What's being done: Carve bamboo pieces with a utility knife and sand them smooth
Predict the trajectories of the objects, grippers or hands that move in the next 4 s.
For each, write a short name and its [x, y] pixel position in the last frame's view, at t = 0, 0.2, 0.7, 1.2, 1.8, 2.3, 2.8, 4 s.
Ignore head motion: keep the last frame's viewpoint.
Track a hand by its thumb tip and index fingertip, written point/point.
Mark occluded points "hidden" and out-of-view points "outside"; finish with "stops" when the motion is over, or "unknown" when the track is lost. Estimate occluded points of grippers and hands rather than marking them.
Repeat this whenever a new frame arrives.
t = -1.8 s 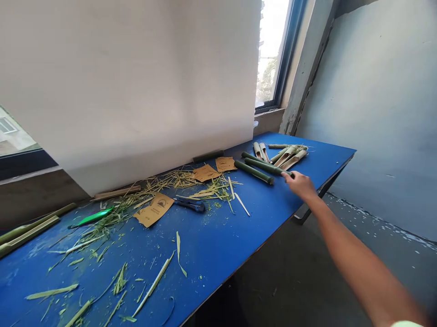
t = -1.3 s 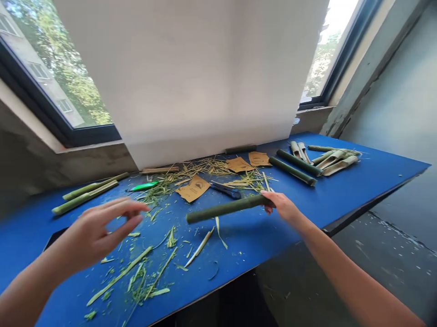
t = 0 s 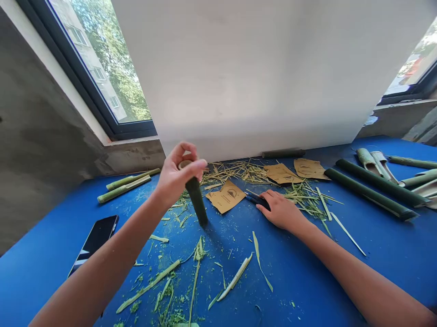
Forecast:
green bamboo tube: [195, 193] [199, 197] [197, 196] [218, 218] [229, 217] [232, 202] [229, 207] [229, 205]
left hand: [209, 167]/[198, 163] [221, 183]/[211, 182] [202, 174]/[202, 158] [209, 177]/[215, 167] [207, 174]/[203, 177] [197, 181]/[200, 176] [202, 179]/[195, 184] [197, 186]/[191, 190]
right hand: [258, 204]/[259, 199] [259, 205]/[259, 199] [259, 205]/[259, 199] [221, 222]/[218, 199] [222, 217]/[219, 212] [230, 205]/[229, 202] [227, 214]/[226, 207] [230, 212]/[228, 205]

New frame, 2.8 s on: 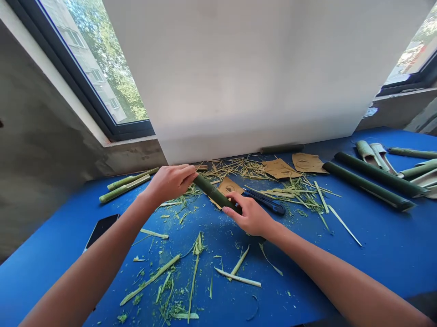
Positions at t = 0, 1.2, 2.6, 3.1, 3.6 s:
green bamboo tube: [222, 201] [222, 198] [231, 202] [217, 231] [217, 231]
left hand: [197, 175]/[191, 180] [193, 182]/[188, 187] [186, 200]/[189, 201] [170, 201]/[178, 197] [208, 239]/[222, 217]
right hand: [223, 208]/[222, 202] [226, 206]/[224, 199] [229, 204]/[231, 198] [236, 182]/[235, 192] [223, 197]/[188, 200]

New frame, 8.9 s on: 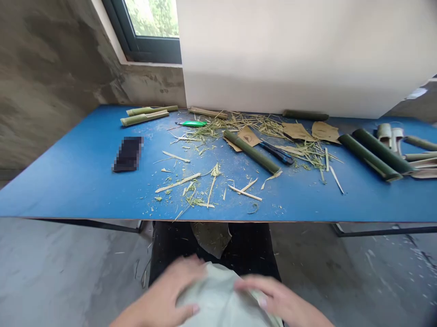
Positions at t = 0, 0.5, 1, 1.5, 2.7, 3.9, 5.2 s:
green bamboo tube: [251, 152] [251, 152] [251, 152] [253, 159] [222, 176] stops
dark blue utility knife: [276, 153] [276, 153] [276, 153] [291, 140] [230, 150] [233, 159] [234, 160]

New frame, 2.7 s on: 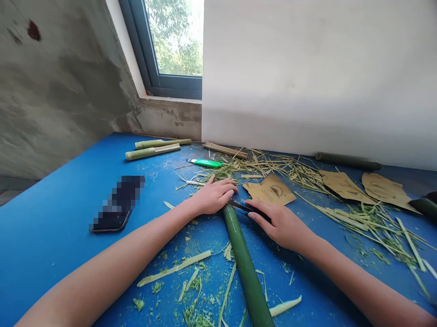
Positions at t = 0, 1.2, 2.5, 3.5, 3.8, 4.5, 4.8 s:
dark blue utility knife: [254, 211] [259, 230] [260, 231] [256, 213] [256, 232] [250, 213] [249, 219]
right hand: [250, 213]/[243, 203] [257, 232]/[243, 222] [257, 232]/[244, 224] [251, 217]/[242, 206] [256, 239]/[243, 230] [247, 218]/[243, 206] [243, 222]/[238, 207]

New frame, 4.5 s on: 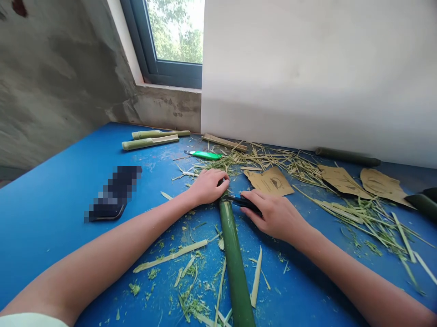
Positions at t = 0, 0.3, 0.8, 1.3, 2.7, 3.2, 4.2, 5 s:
dark blue utility knife: [247, 204] [246, 210] [235, 197] [235, 199] [258, 300] [269, 225] [239, 215] [256, 218]
right hand: [244, 209]/[240, 198] [240, 213]/[235, 198] [232, 201]/[232, 197] [233, 201]/[233, 198] [261, 309]/[258, 295] [266, 229]/[259, 220] [240, 222]/[240, 223] [250, 217]/[248, 213]

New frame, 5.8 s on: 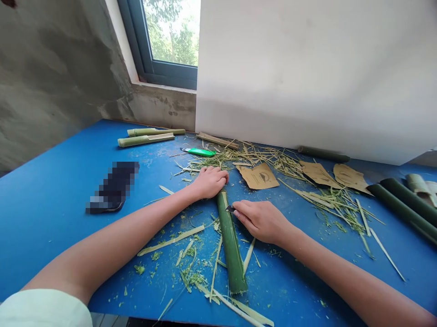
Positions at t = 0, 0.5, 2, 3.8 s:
dark blue utility knife: [232, 210] [248, 262] [253, 198] [256, 197]
left hand: [224, 178]/[226, 184] [224, 178]/[226, 184] [234, 192]/[225, 176] [235, 188]/[226, 176]
right hand: [235, 211]/[237, 215] [250, 266]/[252, 267] [249, 199]/[247, 194] [251, 196]/[249, 192]

